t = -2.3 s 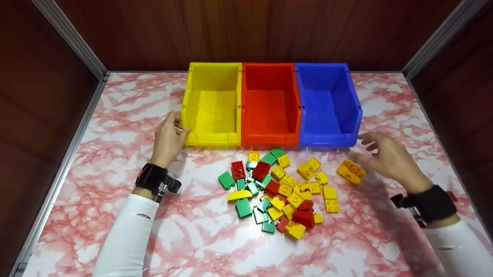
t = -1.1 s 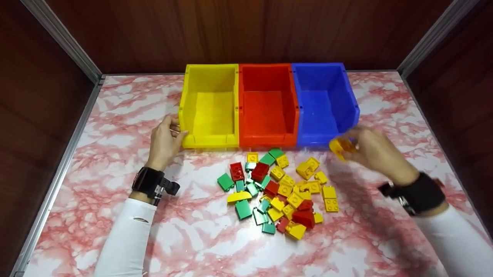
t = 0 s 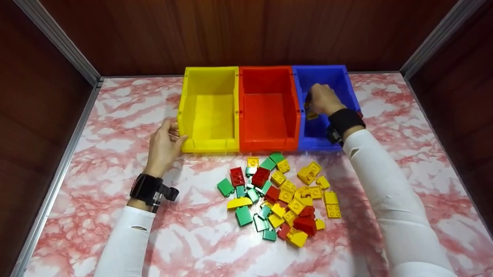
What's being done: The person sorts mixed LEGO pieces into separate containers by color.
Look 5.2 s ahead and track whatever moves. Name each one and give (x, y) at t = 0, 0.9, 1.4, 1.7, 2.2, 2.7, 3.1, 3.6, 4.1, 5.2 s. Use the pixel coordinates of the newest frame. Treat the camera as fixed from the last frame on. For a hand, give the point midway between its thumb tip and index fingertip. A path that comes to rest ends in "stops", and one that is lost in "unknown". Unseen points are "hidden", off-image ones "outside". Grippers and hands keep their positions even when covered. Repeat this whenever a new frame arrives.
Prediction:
yellow square brick: (306, 175) (306, 175) (306, 175) (305, 174) (303, 173) (318, 135) (318, 119) (320, 122) (322, 126) (322, 126)
right hand: (312, 103) (320, 117) (308, 161) (305, 174) (306, 173) (320, 133) (319, 121) (321, 120) (325, 127) (308, 172)

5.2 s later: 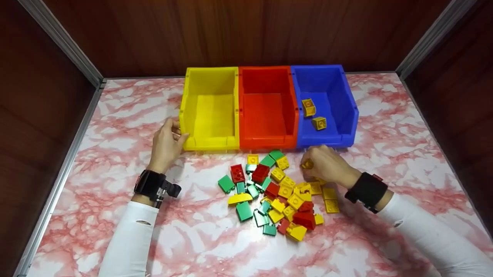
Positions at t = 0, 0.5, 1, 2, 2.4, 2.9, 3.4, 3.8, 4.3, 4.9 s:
yellow square brick: (307, 164) (314, 143) (314, 117) (306, 125) stops
small yellow brick: (321, 178) (321, 178) (321, 178) (321, 178) (321, 178) (320, 178) (322, 168) (327, 146) (317, 118) (315, 125)
right hand: (306, 169) (311, 147) (313, 119) (310, 122) (322, 135) (319, 170) (321, 174) (325, 151) (317, 121) (313, 125)

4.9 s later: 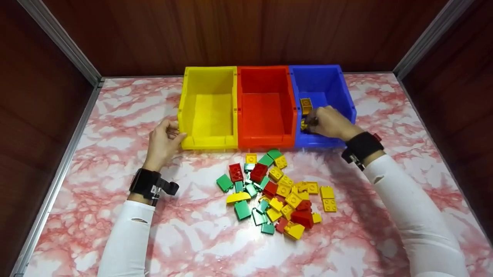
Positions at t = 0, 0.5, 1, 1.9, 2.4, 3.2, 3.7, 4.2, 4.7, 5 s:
yellow square brick: (327, 192) (327, 192) (326, 191) (332, 161) (324, 127) (313, 126) (307, 125) stops
yellow square brick: (312, 188) (312, 188) (312, 188) (312, 188) (312, 188) (312, 188) (312, 188) (312, 188) (314, 183) (317, 174)
right hand: (311, 124) (323, 147) (325, 186) (329, 163) (323, 129) (309, 123) (314, 130) (310, 176) (311, 186) (315, 176)

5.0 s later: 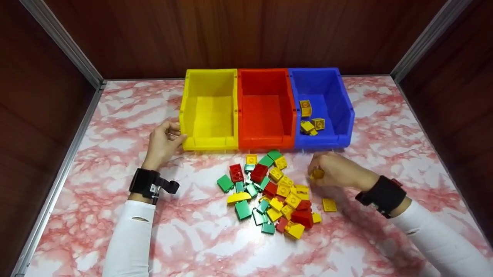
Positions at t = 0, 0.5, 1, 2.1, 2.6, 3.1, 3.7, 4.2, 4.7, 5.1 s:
yellow square brick: (317, 174) (325, 132) (319, 125) (329, 132) stops
yellow square brick: (329, 205) (329, 205) (329, 205) (329, 205) (329, 205) (328, 203) (327, 165) (320, 127) stops
right hand: (314, 177) (321, 135) (318, 125) (328, 166) (324, 207) (325, 207) (325, 168) (320, 127) (317, 124) (317, 122)

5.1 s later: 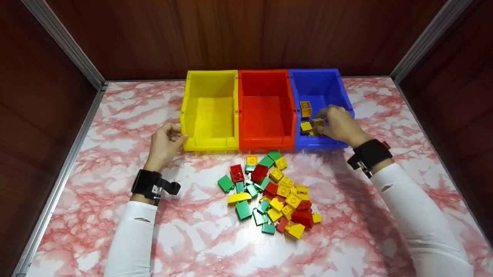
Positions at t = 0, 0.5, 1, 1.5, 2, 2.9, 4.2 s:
small yellow brick: (302, 189) (302, 189) (301, 190) (305, 183) (316, 144) hidden (326, 129)
right hand: (317, 122) (314, 147) (302, 186) (305, 183) (317, 146) (324, 124) (291, 201)

